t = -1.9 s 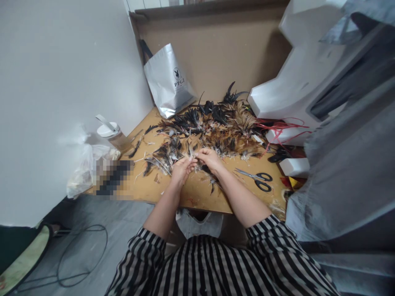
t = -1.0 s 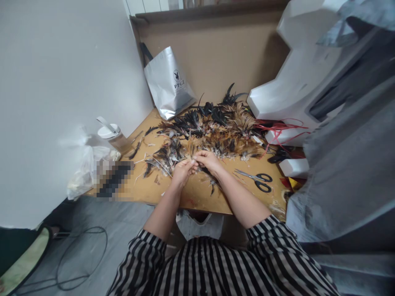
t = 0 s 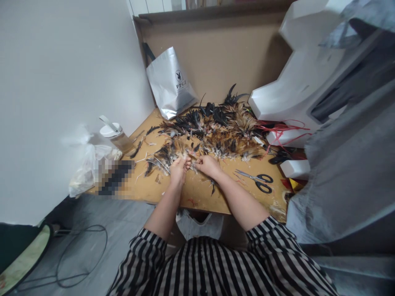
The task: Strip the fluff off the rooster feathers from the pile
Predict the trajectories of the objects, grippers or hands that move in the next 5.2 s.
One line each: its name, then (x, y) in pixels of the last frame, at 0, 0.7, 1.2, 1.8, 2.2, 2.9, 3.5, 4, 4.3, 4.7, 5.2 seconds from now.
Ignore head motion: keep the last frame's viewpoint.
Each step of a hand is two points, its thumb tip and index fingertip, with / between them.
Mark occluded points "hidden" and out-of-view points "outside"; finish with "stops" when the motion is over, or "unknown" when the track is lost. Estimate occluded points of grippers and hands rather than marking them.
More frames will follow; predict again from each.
bunch of brown rooster feathers: (184, 150) (187, 151) (191, 153) stops
left hand: (187, 156)/(188, 157) (190, 158)/(191, 158) (194, 160)/(195, 159) (195, 161)/(196, 162) (194, 160)/(196, 161) (194, 161)/(196, 161) (194, 161)/(194, 160) (194, 161)/(195, 160) (192, 160)/(193, 160) (196, 161)/(196, 161) (193, 159)/(194, 158)
right hand: (196, 165)/(198, 166) (200, 151)/(201, 153) (197, 157)/(197, 158) (194, 157)/(196, 159) (195, 156)/(199, 158) (194, 157)/(197, 158) (196, 153)/(198, 157) (196, 157)/(198, 159) (199, 152)/(202, 156) (197, 156)/(200, 159) (198, 151)/(196, 157)

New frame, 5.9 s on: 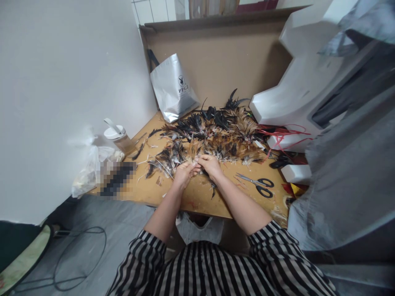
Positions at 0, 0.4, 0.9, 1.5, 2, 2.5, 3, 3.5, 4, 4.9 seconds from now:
bunch of brown rooster feathers: (194, 156) (193, 157) (192, 156) (192, 158) (193, 158) (194, 157) (196, 154) (194, 155) (182, 152) (192, 155)
left hand: (196, 164)/(198, 164) (197, 165)/(197, 165) (196, 163)/(197, 164) (198, 165)/(200, 168) (199, 167)/(202, 169) (199, 167)/(201, 170) (198, 166)/(202, 168) (195, 164)/(198, 166) (187, 159)/(188, 158) (194, 163)/(196, 163)
right hand: (196, 158)/(196, 162) (196, 159)/(196, 164) (196, 158)/(196, 156) (195, 162)/(196, 164) (195, 164)/(198, 167) (194, 163)/(199, 168) (196, 161)/(199, 164) (196, 159)/(197, 161) (200, 165)/(204, 169) (202, 155)/(201, 158)

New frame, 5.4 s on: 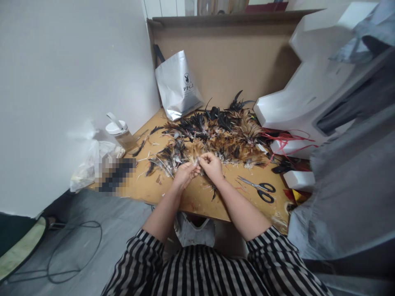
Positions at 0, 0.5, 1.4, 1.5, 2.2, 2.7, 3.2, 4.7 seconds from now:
bunch of brown rooster feathers: (195, 155) (196, 155) (192, 153) (187, 153) (189, 154) (196, 156) (197, 156) (186, 152)
left hand: (198, 164)/(199, 167) (197, 164)/(199, 165) (195, 161)/(196, 162) (192, 160)/(193, 160) (192, 160)/(194, 160) (198, 164)/(200, 165) (199, 165)/(202, 167) (192, 160)/(194, 156)

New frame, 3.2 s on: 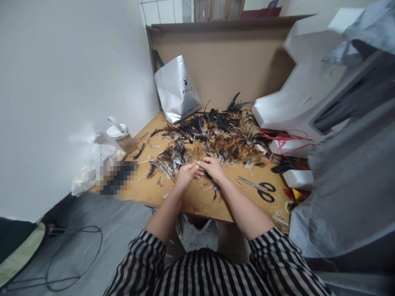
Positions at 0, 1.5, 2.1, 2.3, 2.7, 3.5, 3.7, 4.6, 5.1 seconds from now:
bunch of brown rooster feathers: (197, 157) (187, 154) (190, 152) (190, 154) (192, 154) (185, 154) (189, 155) (199, 158) (188, 154)
left hand: (200, 166)/(202, 168) (192, 161)/(194, 157) (195, 161)/(197, 159) (194, 162)/(195, 160) (195, 164)/(196, 162) (190, 162)/(192, 160) (193, 164)/(196, 162) (200, 166)/(200, 171) (191, 161)/(194, 160)
right hand: (198, 162)/(201, 167) (197, 165)/(195, 164) (210, 171)/(209, 170) (225, 186)/(226, 189) (225, 193)/(226, 197) (207, 162)/(207, 163) (208, 163)/(208, 164) stops

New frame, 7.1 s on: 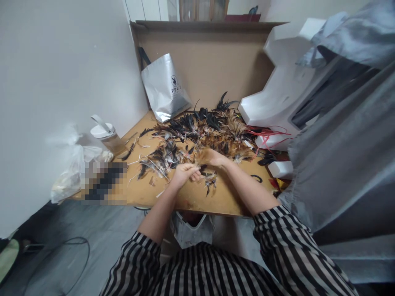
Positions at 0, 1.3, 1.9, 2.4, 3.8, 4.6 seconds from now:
bunch of brown rooster feathers: (202, 158) (196, 167) (199, 159) (199, 159) (201, 169) (201, 168)
right hand: (198, 163)/(197, 164) (194, 173)/(195, 172) (197, 164)/(198, 165) (197, 164)/(198, 166) (199, 166)/(199, 167) (200, 167)/(197, 166)

